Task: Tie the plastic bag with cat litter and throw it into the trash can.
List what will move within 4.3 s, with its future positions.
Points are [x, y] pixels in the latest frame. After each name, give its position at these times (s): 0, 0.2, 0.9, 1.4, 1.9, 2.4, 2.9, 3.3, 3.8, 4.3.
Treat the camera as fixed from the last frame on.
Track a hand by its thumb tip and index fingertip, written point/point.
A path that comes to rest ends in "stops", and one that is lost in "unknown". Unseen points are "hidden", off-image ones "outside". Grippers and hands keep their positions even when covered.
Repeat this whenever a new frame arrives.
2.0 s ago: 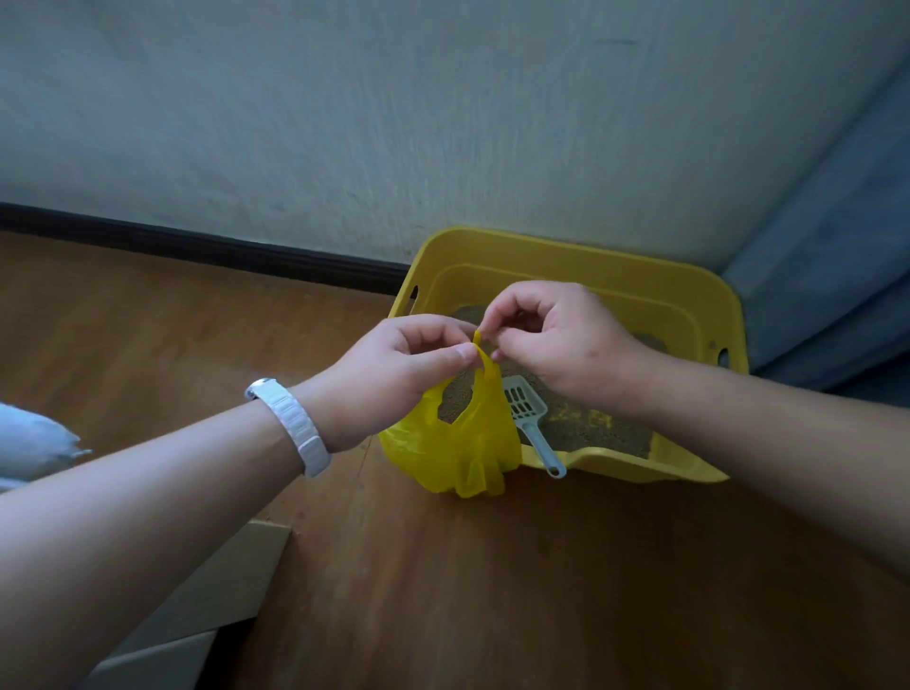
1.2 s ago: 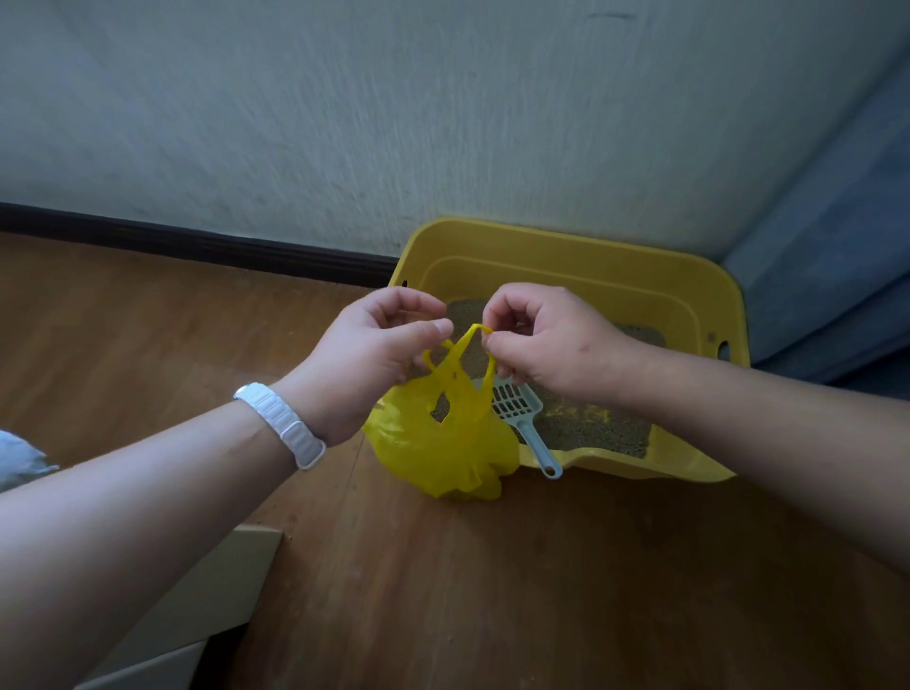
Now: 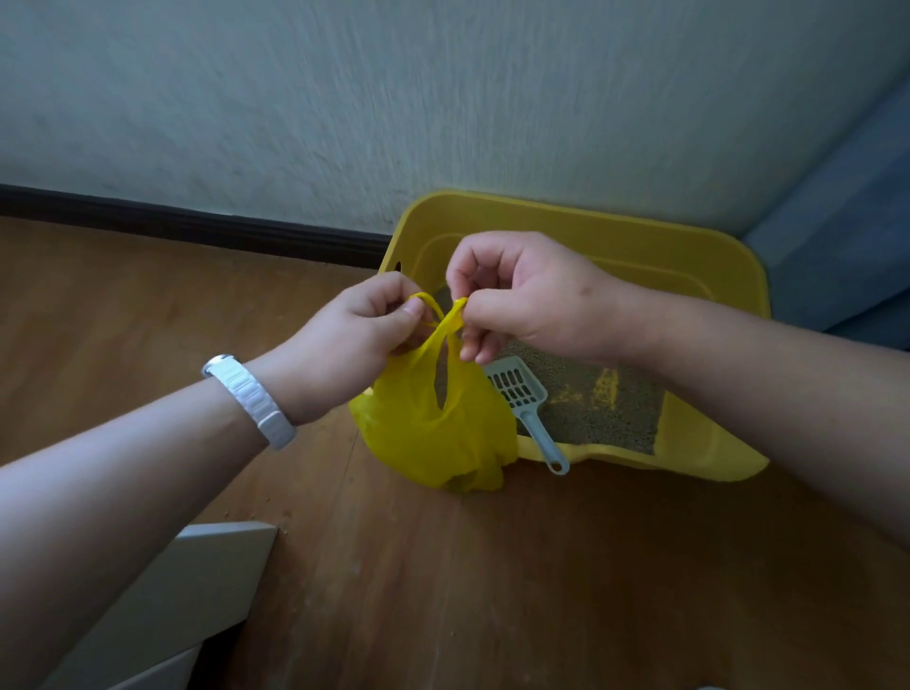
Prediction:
small yellow plastic bag: [435, 425] [438, 428] [442, 438] [431, 429] [438, 448] [421, 431] [421, 440] [435, 442] [424, 347] [547, 58]
left hand: [428, 305]/[430, 328] [449, 321]/[458, 341] [462, 357]/[417, 347] [437, 335]/[396, 334] [460, 355]/[421, 372] [327, 374]/[304, 410] [426, 306]/[419, 319] [471, 314]/[468, 328] [472, 90]/[475, 107] outside
right hand: [464, 310]/[457, 306] [458, 303]/[454, 295] [443, 367]/[450, 368] [476, 370]/[476, 366] [456, 367]/[474, 383] [586, 359]/[599, 385] [495, 313]/[500, 333] [454, 295]/[463, 305] [457, 365]/[456, 278] [530, 176]/[585, 75]

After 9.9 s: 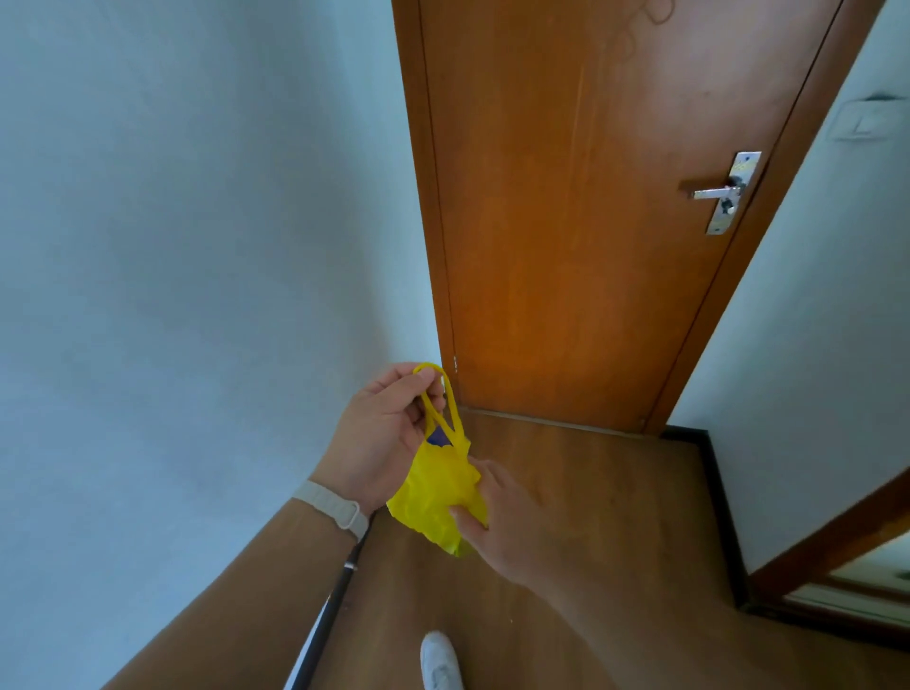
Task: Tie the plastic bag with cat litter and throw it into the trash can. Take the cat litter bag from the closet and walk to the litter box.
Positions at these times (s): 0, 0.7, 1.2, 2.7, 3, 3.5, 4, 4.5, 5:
small yellow plastic bag: [437, 492] [427, 361] [429, 374] [429, 461] [429, 461] [429, 461] [429, 461] hidden hidden
left hand: [432, 373]/[439, 378] [411, 251]/[417, 250] [426, 271]/[429, 271] [423, 419]/[412, 419] [423, 380]/[411, 380] [425, 324]/[418, 314] [519, 282]/[524, 267] [789, 362]/[796, 341] outside
right hand: [450, 505]/[458, 460] [428, 340]/[436, 321] [438, 346]/[437, 341] [444, 409]/[447, 405] [441, 374]/[446, 371] [451, 325]/[461, 318] [551, 294]/[568, 288] [881, 408]/outside outside

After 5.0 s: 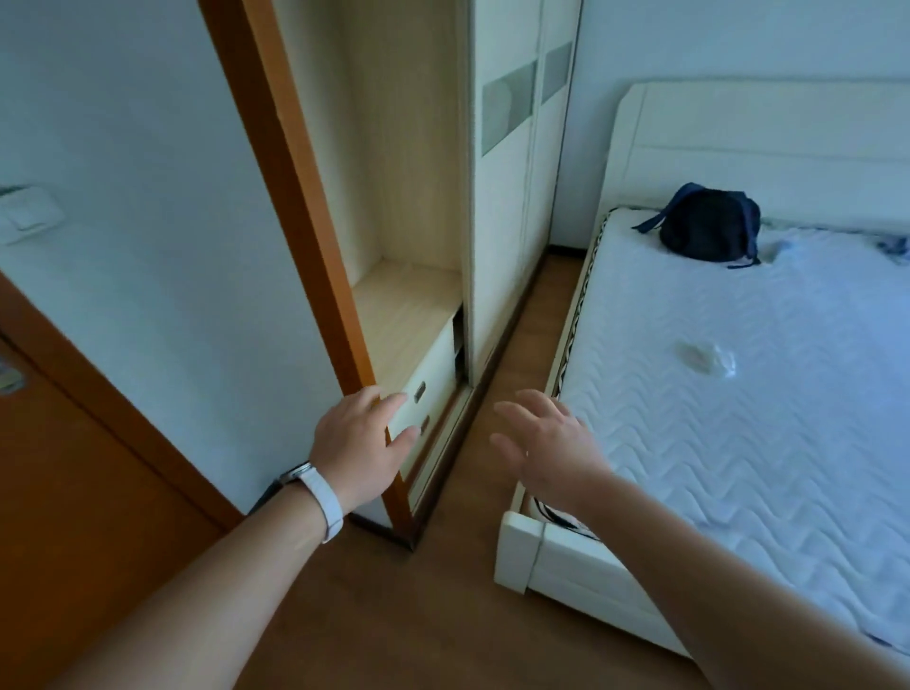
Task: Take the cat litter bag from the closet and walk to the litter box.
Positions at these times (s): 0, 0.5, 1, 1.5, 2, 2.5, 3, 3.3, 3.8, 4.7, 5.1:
white and yellow cat litter bag: hidden hidden hidden [276, 322] [276, 322] [276, 322] [276, 322] [283, 319] [292, 300] [374, 257] [380, 255]
left hand: [415, 422]/[404, 391] [444, 313]/[442, 303] [458, 254]/[456, 248] [461, 252]/[459, 248] [379, 233]/[367, 232] [299, 256]/[286, 260] [259, 291]/[244, 299] [250, 287]/[248, 307] [258, 282]/[272, 278] [339, 231]/[346, 230] [346, 226]/[353, 222]
right hand: [495, 433]/[494, 401] [482, 318]/[487, 296] [483, 256]/[491, 243] [479, 246]/[481, 237] [415, 220]/[410, 216] [324, 243]/[314, 241] [285, 264]/[293, 272] [279, 279]/[292, 289] [303, 267]/[305, 273] [363, 220]/[373, 221] [376, 218]/[387, 220]

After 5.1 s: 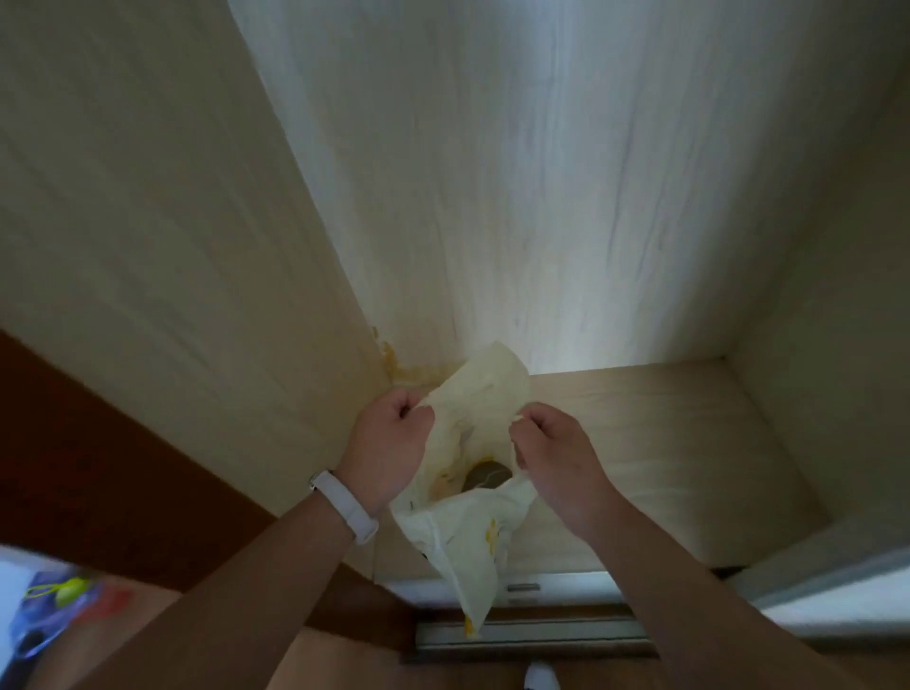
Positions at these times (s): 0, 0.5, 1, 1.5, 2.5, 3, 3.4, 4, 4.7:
white and yellow cat litter bag: [468, 487] outside outside outside outside hidden hidden hidden hidden
left hand: [426, 409]/[415, 426] [245, 631]/[204, 672] outside outside unknown
right hand: [514, 427]/[530, 450] [320, 662]/outside outside outside outside unknown

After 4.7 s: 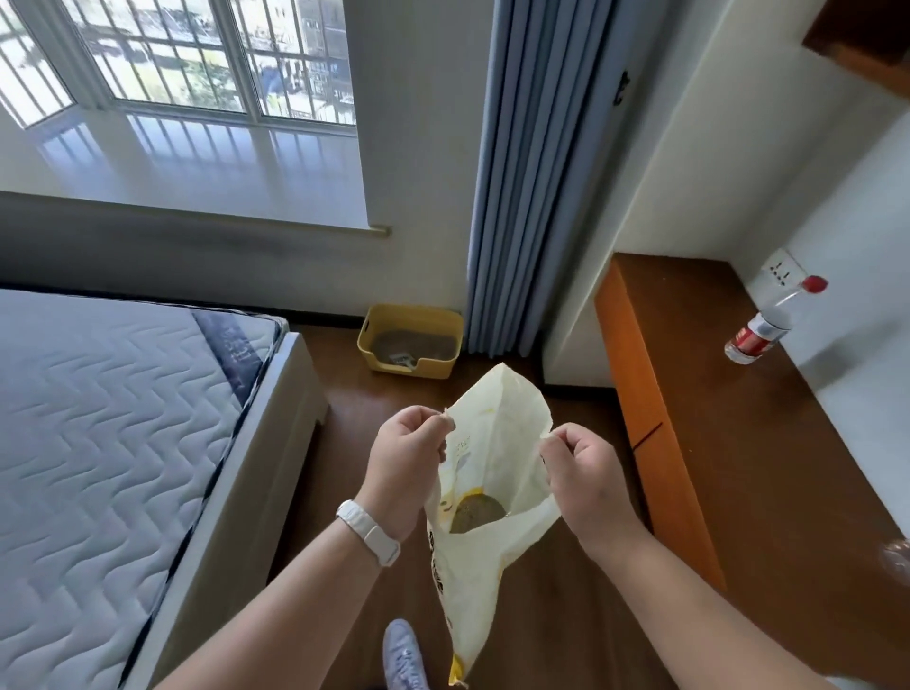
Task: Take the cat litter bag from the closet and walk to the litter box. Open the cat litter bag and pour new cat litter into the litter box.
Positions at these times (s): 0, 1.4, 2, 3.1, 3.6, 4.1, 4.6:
white and yellow cat litter bag: [483, 512] [414, 248] [405, 275] [423, 347] [422, 350] [417, 351] [415, 353]
left hand: [446, 421]/[451, 432] [388, 238]/[392, 242] [387, 265]/[389, 269] [418, 330]/[418, 335] [423, 334]/[426, 327] [418, 330]/[420, 330] [410, 326]/[412, 328]
right hand: [544, 438]/[545, 468] [440, 245]/[446, 247] [426, 274]/[429, 276] [427, 333]/[429, 339] [425, 334]/[423, 337] [417, 337]/[420, 340] [417, 344]/[421, 343]

